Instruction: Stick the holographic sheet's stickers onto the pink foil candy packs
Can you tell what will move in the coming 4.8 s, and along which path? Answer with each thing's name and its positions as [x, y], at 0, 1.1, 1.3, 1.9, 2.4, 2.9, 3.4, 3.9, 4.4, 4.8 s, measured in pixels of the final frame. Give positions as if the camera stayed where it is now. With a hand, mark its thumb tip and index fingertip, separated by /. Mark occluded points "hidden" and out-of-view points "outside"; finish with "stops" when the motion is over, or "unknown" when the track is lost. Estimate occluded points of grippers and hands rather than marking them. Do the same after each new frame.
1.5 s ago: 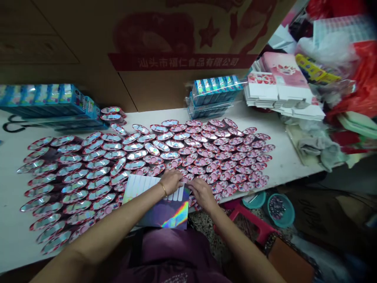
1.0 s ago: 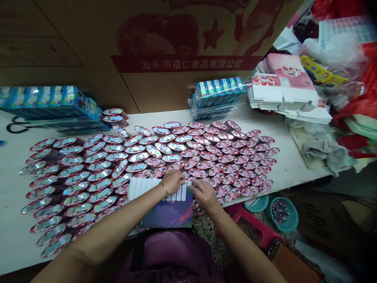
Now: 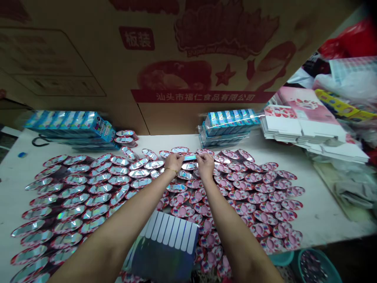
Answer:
holographic sticker sheet: [163, 246] [152, 248] [144, 251] outside hidden outside outside [173, 278] outside [167, 271]
left hand: [184, 157]/[183, 159] [125, 213]/[126, 202] [120, 234]/[120, 210] outside unknown
right hand: [198, 155]/[197, 157] [194, 251]/[193, 246] [181, 257]/[188, 258] outside outside outside outside/[160, 279] [134, 254]/[126, 247] [119, 271]/[121, 273] outside/[104, 280]

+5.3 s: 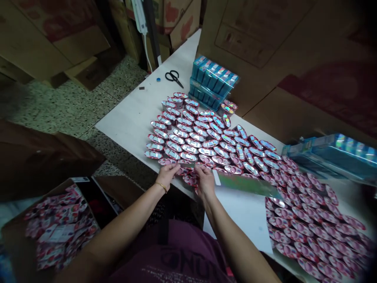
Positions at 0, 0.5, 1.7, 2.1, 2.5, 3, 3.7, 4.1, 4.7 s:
holographic sticker sheet: [242, 208] [242, 208] [249, 212] [250, 211] [246, 209] [255, 205] [247, 206] stops
holographic sticker strip: [187, 166] [167, 162] stops
holographic sticker strip: hidden hidden hidden hidden hidden hidden [204, 168] [186, 165] [185, 164]
left hand: [182, 166]/[181, 167] [161, 162]/[161, 163] [214, 185]/[214, 182] [215, 187]/[216, 181] [218, 181]/[216, 184] [218, 178]/[220, 182] [192, 164]/[200, 169] [182, 163]/[182, 168] [179, 162]/[179, 164]
right hand: [196, 166]/[196, 167] [175, 162]/[174, 164] [220, 183]/[217, 174] [223, 179]/[219, 175] [242, 181]/[240, 180] [229, 178]/[223, 171] [215, 167]/[214, 171] [194, 166]/[194, 169] [193, 165]/[192, 169]

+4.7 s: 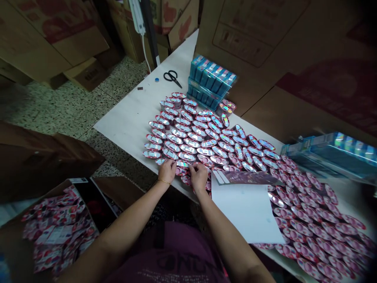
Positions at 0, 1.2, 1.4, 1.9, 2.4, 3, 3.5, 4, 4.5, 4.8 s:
holographic sticker strip: hidden hidden hidden hidden hidden [238, 182] [225, 162] [221, 159] stops
left hand: [176, 163]/[177, 164] [180, 161]/[180, 162] [180, 161]/[180, 162] [200, 162]/[199, 161] [218, 180]/[218, 171] [218, 180]/[217, 171] [218, 157]/[217, 159] [214, 157]/[215, 152] [228, 175]/[223, 172] [224, 173]/[222, 176]
right hand: [191, 165]/[190, 169] [192, 166]/[192, 168] [192, 166]/[192, 168] [212, 174]/[204, 164] [225, 177]/[221, 171] [242, 179]/[241, 182] [235, 162]/[233, 164] [229, 160]/[227, 162] [236, 170]/[234, 165] [235, 179]/[231, 174]

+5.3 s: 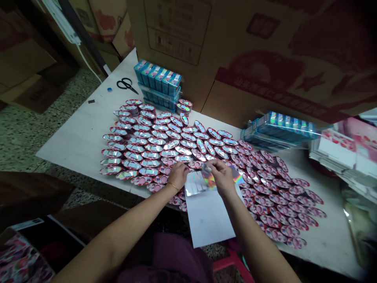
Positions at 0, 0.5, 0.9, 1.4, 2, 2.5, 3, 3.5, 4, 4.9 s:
holographic sticker sheet: [214, 204] [221, 207] [221, 207] [221, 207] [220, 213] [227, 216] [230, 211] [230, 211] [230, 211] [228, 214]
holographic sticker strip: [206, 167] [200, 155] [200, 154] [201, 154] hidden hidden hidden hidden hidden hidden
holographic sticker strip: hidden hidden hidden hidden hidden [225, 189] [191, 174] [168, 164] [168, 162] [169, 161]
left hand: [190, 168]/[190, 171] [195, 153]/[195, 153] [195, 148]/[198, 146] [197, 150]/[199, 150] [200, 176]/[199, 178] [204, 176]/[203, 178] [177, 170]/[183, 175] [163, 164]/[162, 167] [163, 161]/[162, 161] [208, 185]/[210, 176]
right hand: [209, 165]/[208, 167] [208, 158]/[206, 160] [209, 157]/[205, 158] [207, 161]/[204, 157] [213, 182]/[208, 174] [232, 189]/[228, 188] [201, 177]/[200, 181] [176, 167]/[176, 170] [177, 163]/[177, 165] [223, 183]/[219, 177]

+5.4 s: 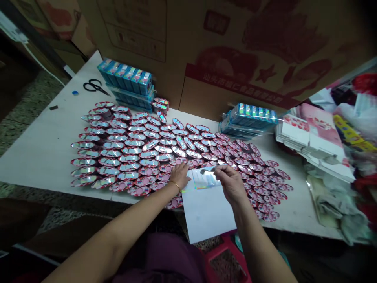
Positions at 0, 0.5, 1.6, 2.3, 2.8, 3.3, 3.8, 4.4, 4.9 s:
holographic sticker strip: [208, 170] [161, 181] [149, 172] stops
holographic sticker strip: hidden hidden hidden hidden [211, 181] [174, 181] [144, 183] stops
left hand: [191, 176]/[190, 170] [159, 184]/[160, 184] [141, 171]/[142, 168] [195, 187]/[197, 172] [195, 188]/[198, 176] [162, 177]/[168, 178] [136, 184]/[135, 179] [135, 183]/[136, 176] [158, 179]/[162, 174]
right hand: [214, 170]/[214, 171] [167, 179]/[171, 178] [156, 174]/[156, 170] [210, 170]/[206, 164] [214, 178]/[212, 178] [181, 179]/[181, 182] [150, 181]/[151, 184] [153, 179]/[153, 179] [191, 175]/[185, 167]

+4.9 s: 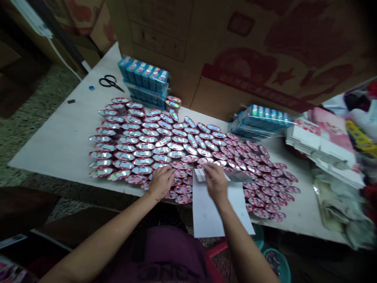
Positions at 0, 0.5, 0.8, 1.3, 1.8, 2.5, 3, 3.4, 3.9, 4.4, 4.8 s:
holographic sticker strip: hidden hidden [229, 182] [198, 170] [192, 159] stops
holographic sticker strip: hidden hidden hidden hidden hidden hidden hidden hidden [221, 166] [183, 168] [182, 166]
left hand: [174, 174]/[177, 170] [211, 195]/[217, 185] [212, 195]/[218, 184] [191, 172]/[192, 170] [185, 159]/[185, 161] [186, 160]/[186, 156] [207, 178]/[209, 172] [207, 179]/[209, 172] [201, 168]/[204, 167] [180, 168]/[177, 164] [176, 164]/[178, 158]
right hand: [207, 172]/[201, 164] [227, 175]/[223, 170] [233, 176]/[230, 177] [206, 170]/[206, 173] [199, 156]/[198, 159] [208, 156]/[205, 156] [228, 174]/[226, 169] [232, 177]/[228, 175] [227, 166]/[226, 169] [191, 166]/[190, 169] [189, 167]/[188, 167]

